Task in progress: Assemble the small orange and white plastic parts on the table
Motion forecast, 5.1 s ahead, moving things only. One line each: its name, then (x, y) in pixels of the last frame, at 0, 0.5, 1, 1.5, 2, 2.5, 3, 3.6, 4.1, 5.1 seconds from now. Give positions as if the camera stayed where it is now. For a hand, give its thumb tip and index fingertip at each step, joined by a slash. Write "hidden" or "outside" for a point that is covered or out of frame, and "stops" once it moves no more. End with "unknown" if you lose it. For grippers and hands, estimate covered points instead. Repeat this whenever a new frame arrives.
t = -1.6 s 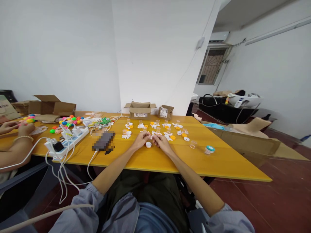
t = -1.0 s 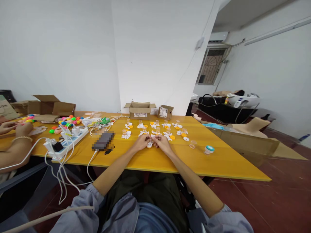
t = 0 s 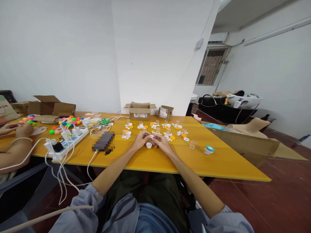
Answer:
white round plastic cap: (149, 146) (149, 146) (149, 146) (149, 146) (149, 146) (149, 146) (149, 146) (150, 145) (150, 141) (152, 137)
small white plastic mechanism: (151, 137) (152, 138) (152, 138) (152, 139) (152, 138) (153, 141) (153, 141) (155, 141) (154, 145) (153, 145)
left hand: (151, 137)/(150, 136) (155, 140)/(153, 138) (155, 141)/(153, 139) (155, 142)/(153, 139) (154, 139)/(152, 138) (154, 142)/(154, 142) (153, 141)/(155, 142) (154, 152)/(152, 145) (152, 144)/(152, 143) (154, 139)/(154, 135)
right hand: (150, 139)/(149, 139) (151, 137)/(152, 139) (152, 137)/(154, 140) (152, 137)/(154, 140) (153, 135)/(155, 140) (155, 135)/(157, 140) (154, 138)/(154, 143) (154, 137)/(153, 141) (152, 136)/(153, 141) (152, 136)/(151, 136)

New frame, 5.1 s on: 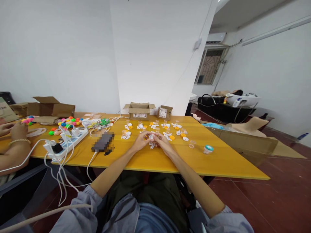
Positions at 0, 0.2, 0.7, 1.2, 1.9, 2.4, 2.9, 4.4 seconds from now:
white round plastic cap: (151, 137) (151, 135) (148, 134) (147, 141) (147, 143) hidden hidden hidden
left hand: (154, 139)/(154, 135) (153, 138)/(153, 134) (150, 133)/(152, 135) (147, 144)/(149, 142) (149, 145)/(150, 144) (150, 140)/(154, 138) (150, 139)/(153, 138) (152, 140)/(150, 141)

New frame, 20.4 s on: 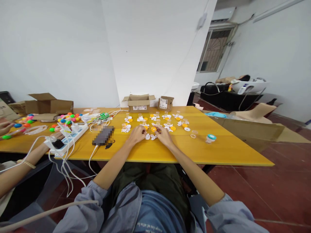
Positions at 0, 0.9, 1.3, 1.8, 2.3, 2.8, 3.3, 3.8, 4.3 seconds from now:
left hand: (144, 132)/(145, 135) (145, 132)/(146, 136) (150, 131)/(152, 131) (152, 132)/(154, 130) (151, 130)/(153, 129) (151, 129)/(153, 129) (152, 130)/(154, 130) (151, 133)/(151, 134) (151, 133)/(151, 135)

